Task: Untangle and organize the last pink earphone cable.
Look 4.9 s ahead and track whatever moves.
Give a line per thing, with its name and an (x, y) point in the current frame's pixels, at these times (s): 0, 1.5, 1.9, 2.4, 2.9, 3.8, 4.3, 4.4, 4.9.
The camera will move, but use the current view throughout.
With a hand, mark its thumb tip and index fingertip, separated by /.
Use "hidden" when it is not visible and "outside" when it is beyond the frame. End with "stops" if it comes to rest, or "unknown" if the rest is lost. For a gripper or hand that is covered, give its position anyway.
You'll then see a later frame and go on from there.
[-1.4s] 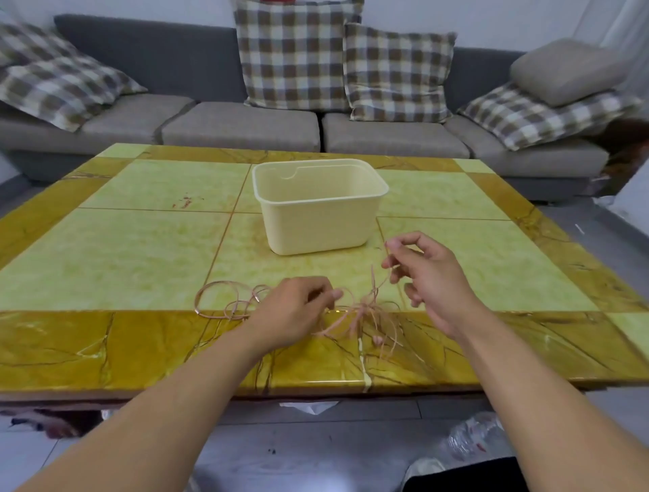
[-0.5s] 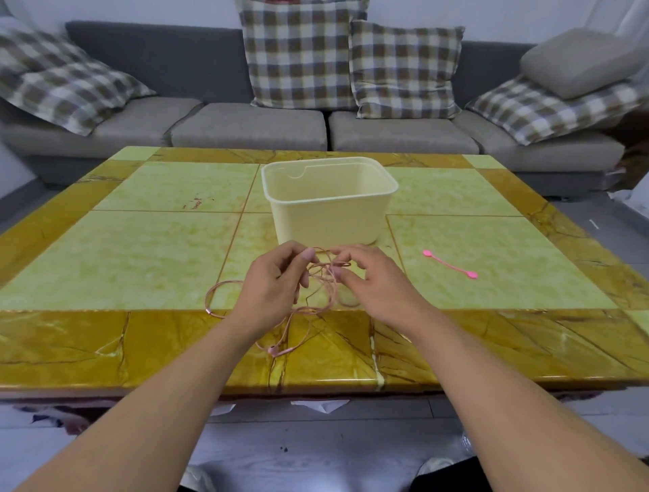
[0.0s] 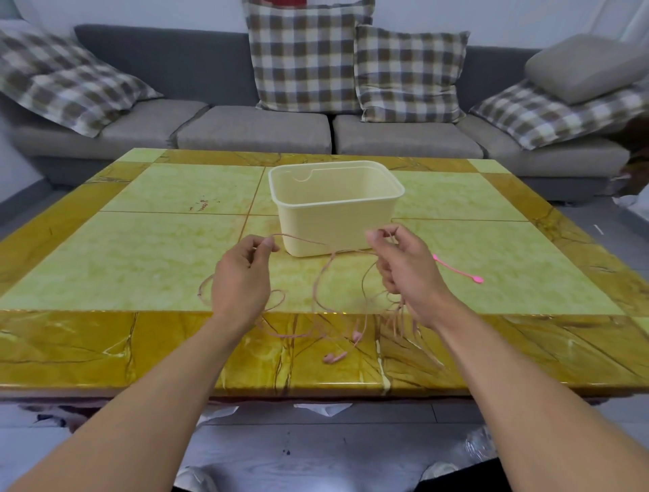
pink wired earphones: (330, 299) (380, 296) (380, 310) (368, 318) (375, 323) (370, 333) (297, 322) (298, 325) (319, 331)
left hand: (264, 235)/(275, 249) (305, 270)/(295, 292) (295, 273)/(284, 285) (306, 269)/(285, 282) (217, 223)/(240, 264) (317, 258)/(336, 279) (297, 245)/(318, 248) (296, 249)/(317, 249) (277, 252)/(297, 248)
right hand: (368, 231)/(372, 244) (452, 201)/(443, 222) (395, 279)/(384, 267) (379, 210)/(374, 234) (359, 257)/(372, 270) (377, 262)/(383, 242) (287, 335)/(310, 314) (292, 340)/(308, 321) (323, 289)/(325, 298)

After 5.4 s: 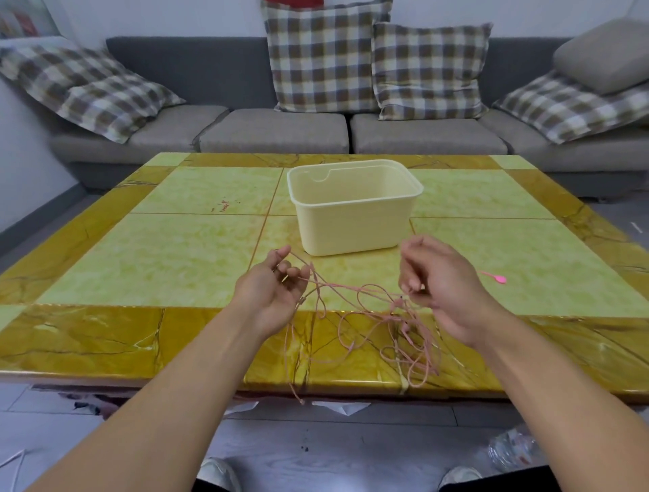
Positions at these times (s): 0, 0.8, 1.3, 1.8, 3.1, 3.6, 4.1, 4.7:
pink wired earphones: (385, 320) (390, 331) (382, 328) (397, 322) (399, 328) (403, 301) (401, 327) (397, 327)
left hand: (280, 255)/(292, 250) (339, 259)/(347, 285) (345, 277)/(338, 298) (223, 244)/(237, 248) (301, 237)/(307, 253) (301, 260)/(305, 233) (350, 283)/(361, 309) (338, 253)/(367, 252)
right hand: (403, 251)/(406, 261) (371, 279)/(366, 313) (367, 244)/(352, 249) (429, 242)/(416, 234) (379, 265)/(373, 268) (324, 334)/(309, 328) (375, 258)/(375, 258) (367, 258)/(363, 264)

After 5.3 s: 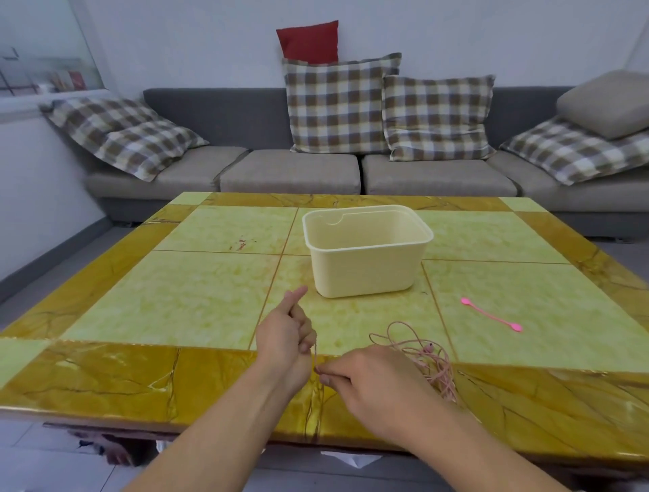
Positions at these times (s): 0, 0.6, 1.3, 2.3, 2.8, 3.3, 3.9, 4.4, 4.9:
pink wired earphones: (421, 353) (414, 345) (413, 389) (407, 392) (411, 398) (413, 408) (414, 405) (365, 397) (416, 384)
left hand: (293, 300)/(307, 289) (300, 307)/(312, 294) (372, 326)/(383, 354) (342, 285)/(386, 320) (344, 319)/(361, 325) (318, 283)/(343, 279) (353, 312)/(366, 368) (318, 288)/(332, 283) (341, 308)/(343, 371)
right hand: (319, 370)/(318, 372) (333, 368)/(328, 375) (365, 318)/(364, 326) (360, 312)/(354, 317) (365, 347)/(365, 358) (349, 351)/(336, 347) (359, 345)/(361, 366) (340, 361)/(325, 369) (393, 301)/(390, 325)

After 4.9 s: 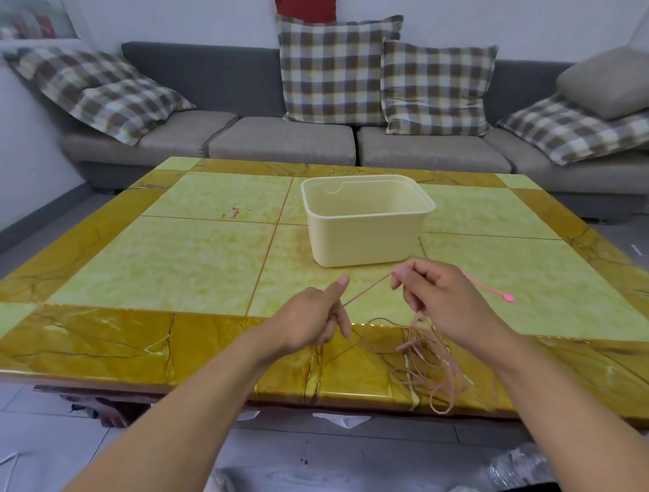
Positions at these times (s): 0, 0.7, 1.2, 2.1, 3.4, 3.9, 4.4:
pink wired earphones: (418, 347) (393, 354) (344, 290) (393, 362) (414, 335) (423, 366) (366, 311)
left hand: (344, 274)/(345, 335) (351, 273)/(364, 315) (337, 245)/(372, 247) (372, 279)/(406, 354) (374, 259)/(382, 302) (328, 253)/(344, 257) (365, 239)/(406, 257)
right hand: (397, 267)/(394, 290) (361, 317)/(357, 334) (361, 291)/(351, 296) (429, 282)/(399, 301) (384, 267)/(378, 287) (368, 318)/(354, 336) (374, 310)/(372, 330)

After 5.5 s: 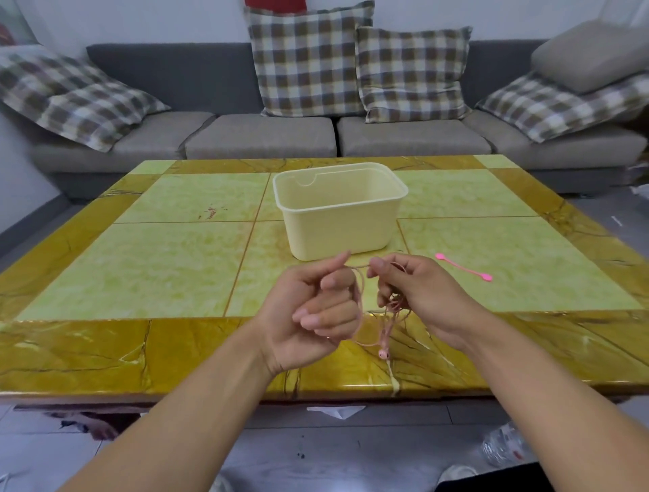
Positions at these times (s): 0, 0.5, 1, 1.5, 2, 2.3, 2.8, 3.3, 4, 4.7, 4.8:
pink wired earphones: (383, 309) (320, 298) (356, 323) (351, 280) (336, 277) (338, 270) (323, 288) (340, 268) (334, 294) (329, 272) (320, 280)
left hand: (360, 264)/(338, 290) (281, 240)/(296, 231) (312, 278)/(285, 303) (310, 294)/(281, 312) (270, 260)/(256, 288) (279, 285)/(268, 297) (260, 258)/(250, 286) (273, 262)/(275, 285) (339, 281)/(331, 302) (318, 274)/(309, 294) (322, 282)/(318, 300)
right hand: (369, 258)/(367, 277) (338, 312)/(333, 332) (354, 334)/(355, 333) (399, 252)/(389, 266) (372, 279)/(378, 292) (407, 238)/(397, 249) (351, 315)/(356, 292) (362, 278)/(358, 277) (338, 291)/(341, 294) (367, 249)/(378, 262) (351, 262)/(375, 273)

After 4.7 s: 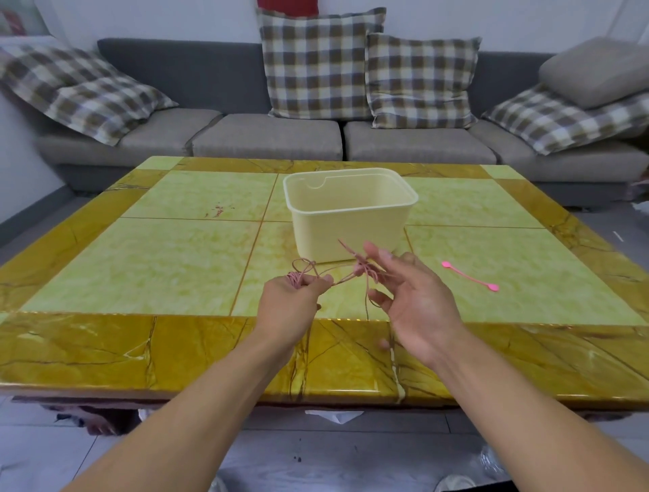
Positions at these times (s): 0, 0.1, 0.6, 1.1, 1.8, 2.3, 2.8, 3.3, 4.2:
pink wired earphones: (340, 276) (331, 283) (321, 292) (320, 292) (328, 278) (339, 267) (364, 263) (399, 272) (358, 306)
left hand: (327, 277)/(319, 297) (332, 285)/(326, 303) (315, 276)/(308, 292) (302, 263)/(296, 284) (322, 261)/(317, 282) (300, 253)/(311, 267) (284, 260)/(294, 264) (228, 275)/(244, 266) (340, 262)/(345, 286)
right hand: (380, 254)/(391, 268) (364, 267)/(387, 279) (347, 310)/(358, 298) (365, 293)/(377, 312) (336, 311)/(344, 304) (375, 257)/(359, 258) (420, 239)/(391, 250) (530, 229)/(501, 235) (406, 215)/(393, 220)

